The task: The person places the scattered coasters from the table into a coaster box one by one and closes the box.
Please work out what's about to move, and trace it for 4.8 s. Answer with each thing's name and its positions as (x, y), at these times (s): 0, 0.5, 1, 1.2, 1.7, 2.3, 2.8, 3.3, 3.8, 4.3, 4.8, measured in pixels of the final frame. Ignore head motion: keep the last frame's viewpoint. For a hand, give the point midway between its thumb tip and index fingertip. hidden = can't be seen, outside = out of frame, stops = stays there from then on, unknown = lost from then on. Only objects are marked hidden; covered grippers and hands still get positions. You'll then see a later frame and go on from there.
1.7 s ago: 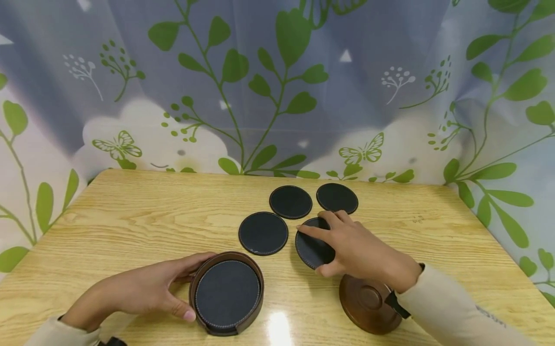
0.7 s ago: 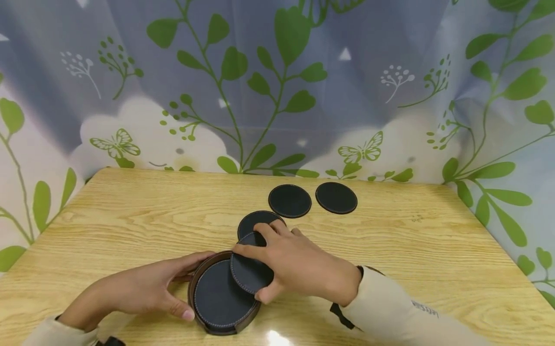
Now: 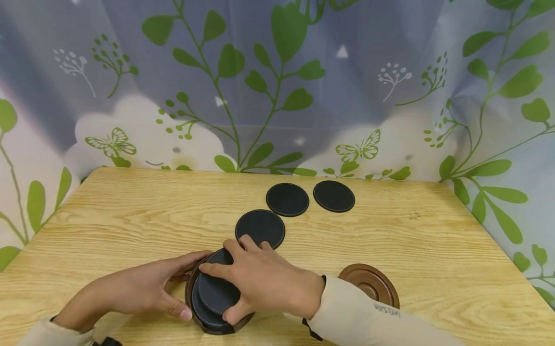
round black coaster: (227, 281) (219, 287) (218, 288) (220, 289) stops
right hand: (214, 287) (204, 290) (204, 292) (205, 292) (206, 292) (211, 285) (246, 256) (285, 232) (309, 214) (315, 204) (316, 195)

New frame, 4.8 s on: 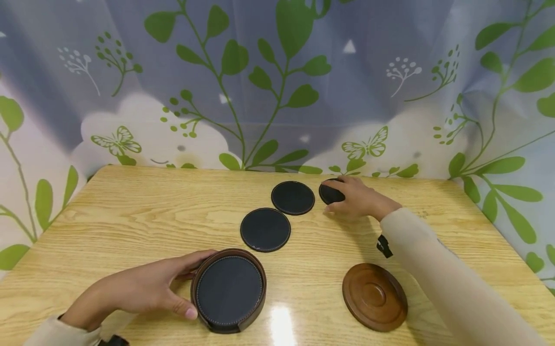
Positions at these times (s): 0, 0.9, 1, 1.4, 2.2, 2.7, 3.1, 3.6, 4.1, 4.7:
round black coaster: (339, 194) (339, 195) (339, 195) (339, 195) (341, 198) (337, 199) (327, 204) (300, 217) (282, 235) (255, 262)
right hand: (321, 194) (321, 191) (322, 191) (322, 192) (324, 195) (320, 196) (310, 202) (286, 219) (268, 238) (241, 267)

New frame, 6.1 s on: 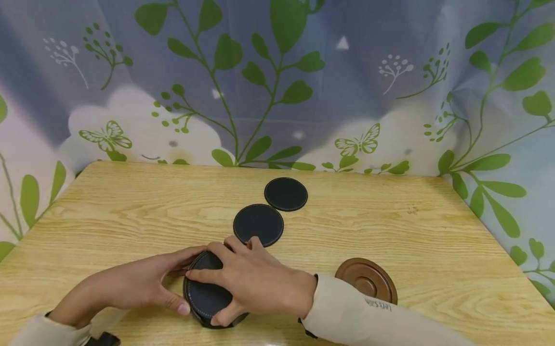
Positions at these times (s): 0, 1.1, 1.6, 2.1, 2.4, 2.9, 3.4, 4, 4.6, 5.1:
right hand: (201, 291) (207, 277) (222, 250) (248, 218) (260, 204) (274, 198) stops

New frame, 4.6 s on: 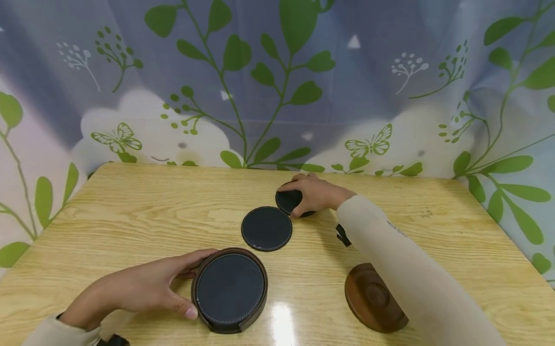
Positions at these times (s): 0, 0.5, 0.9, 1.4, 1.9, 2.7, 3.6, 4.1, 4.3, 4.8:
round black coaster: (297, 198) (296, 199) (287, 204) (269, 217) (250, 248) (228, 284) stops
right hand: (283, 201) (283, 201) (274, 208) (258, 223) (239, 252) (217, 291) (214, 295) (214, 295) (216, 293) (236, 267)

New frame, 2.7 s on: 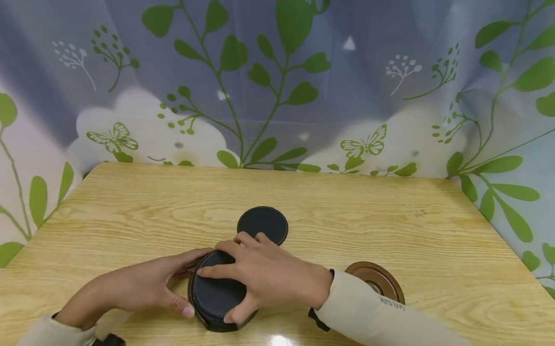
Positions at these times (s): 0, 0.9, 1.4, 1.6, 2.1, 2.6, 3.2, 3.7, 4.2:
right hand: (213, 290) (211, 294) (211, 293) (212, 291) (232, 266) (250, 238) stops

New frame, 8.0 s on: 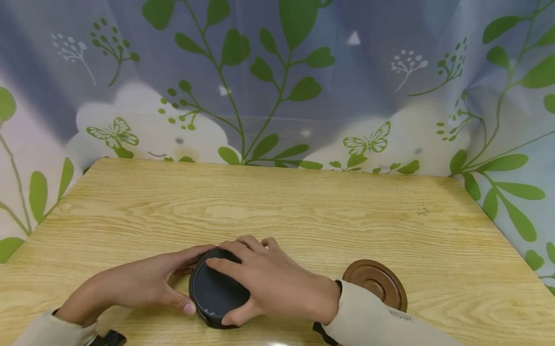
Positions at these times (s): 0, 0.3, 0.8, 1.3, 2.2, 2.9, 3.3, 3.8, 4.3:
round brown wooden lid: (375, 289) (375, 289) (375, 289) (375, 289) (372, 293) (351, 284) (312, 277) (263, 278) (226, 278)
right hand: (215, 284) (237, 279) (284, 273) (321, 276) (346, 286) (327, 279) (293, 275) (245, 279) (210, 280)

